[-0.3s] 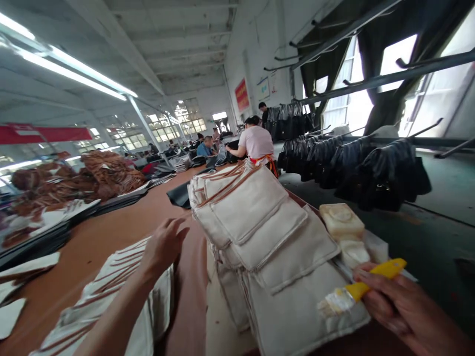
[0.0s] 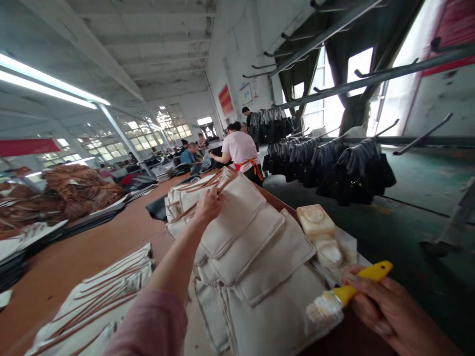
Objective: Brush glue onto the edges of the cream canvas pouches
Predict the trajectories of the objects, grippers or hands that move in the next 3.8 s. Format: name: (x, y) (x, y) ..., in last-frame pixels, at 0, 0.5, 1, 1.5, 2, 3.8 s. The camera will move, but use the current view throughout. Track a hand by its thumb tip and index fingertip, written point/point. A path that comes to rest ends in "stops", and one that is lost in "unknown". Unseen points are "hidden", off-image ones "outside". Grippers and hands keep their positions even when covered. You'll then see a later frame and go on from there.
yellow glue brush: (349, 291) (385, 272) (387, 246) (394, 270) (389, 293) (318, 264)
cream canvas pouch: (234, 213) (244, 220) (311, 347) outside outside outside
left hand: (224, 195)/(220, 192) (251, 187)/(246, 189) (310, 290)/(305, 267) (326, 327)/(320, 304) (330, 349)/(323, 352) (301, 317)/(298, 313)
right hand: (348, 275)/(353, 292) (386, 258)/(389, 269) (391, 230)/(396, 238) (379, 257)/(380, 269) (377, 275)/(377, 278) (313, 254)/(318, 262)

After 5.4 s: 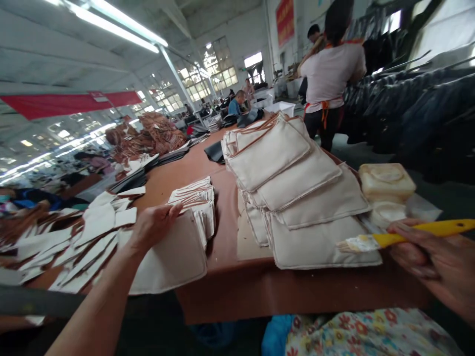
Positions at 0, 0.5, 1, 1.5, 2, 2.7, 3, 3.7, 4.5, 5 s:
yellow glue brush: (397, 238) (432, 233) (467, 222) outside outside outside (442, 199) (450, 216) (433, 209) (428, 216)
cream canvas pouch: (269, 153) (269, 153) (279, 154) (310, 172) (314, 222) (310, 238) (303, 243) (299, 242) (328, 266) (331, 269)
right hand: (392, 228)/(400, 242) (448, 218)/(429, 234) unknown

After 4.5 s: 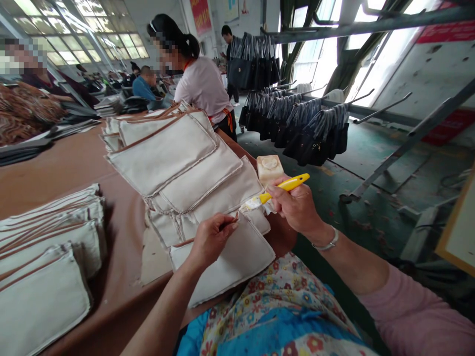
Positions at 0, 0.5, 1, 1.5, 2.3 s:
yellow glue brush: (275, 193) (273, 199) (320, 159) (321, 188) (250, 199)
cream canvas pouch: (225, 259) (229, 260) (258, 235) (196, 253) (207, 265)
left hand: (237, 224)/(238, 224) (242, 235)/(238, 238) (243, 197)/(228, 194) (180, 214)/(178, 216) (221, 223)/(226, 225)
right hand: (267, 186)/(267, 193) (267, 189)/(270, 191) (324, 151)/(325, 160) (326, 180)/(327, 184) (245, 190)/(250, 195)

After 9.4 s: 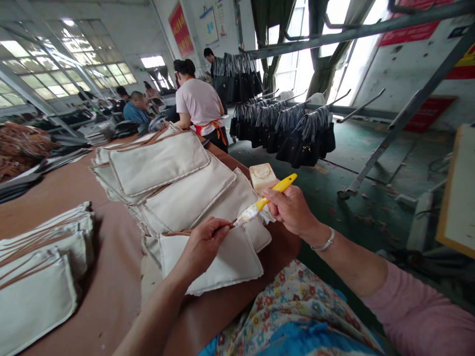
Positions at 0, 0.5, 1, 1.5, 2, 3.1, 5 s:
yellow glue brush: (266, 199) (265, 209) (289, 183) (309, 194) (285, 207) (258, 201) (263, 216)
cream canvas pouch: (215, 259) (218, 266) (218, 264) (202, 255) (208, 256) (225, 281) outside
left hand: (230, 228)/(234, 230) (233, 244)/(228, 248) (223, 231)/(215, 248) (195, 242)/(185, 258) (214, 215)/(209, 216) (233, 238)/(235, 240) (96, 200)/(95, 190)
right hand: (264, 189)/(266, 198) (264, 194)/(265, 200) (300, 170)/(295, 181) (318, 186)/(316, 192) (290, 197)/(291, 204) (257, 195)/(259, 203) (262, 207)/(271, 218)

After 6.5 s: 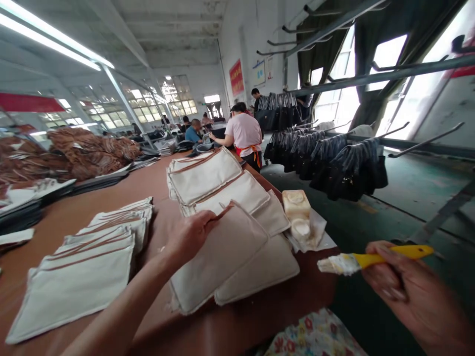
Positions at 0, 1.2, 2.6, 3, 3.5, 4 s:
yellow glue brush: (371, 259) (295, 217) (306, 227) (394, 196) (347, 225) (317, 218)
cream canvas pouch: (219, 255) (241, 275) (252, 289) (284, 263) (225, 285) (230, 286)
left hand: (217, 223)/(217, 226) (252, 234)/(257, 233) (268, 259)/(263, 261) (259, 199)/(242, 190) (218, 243)/(219, 245) (241, 246)/(237, 253)
right hand: (376, 246)/(375, 259) (294, 209)/(297, 214) (303, 220)/(305, 224) (412, 186)/(408, 196) (347, 218)/(349, 223) (310, 217)/(310, 221)

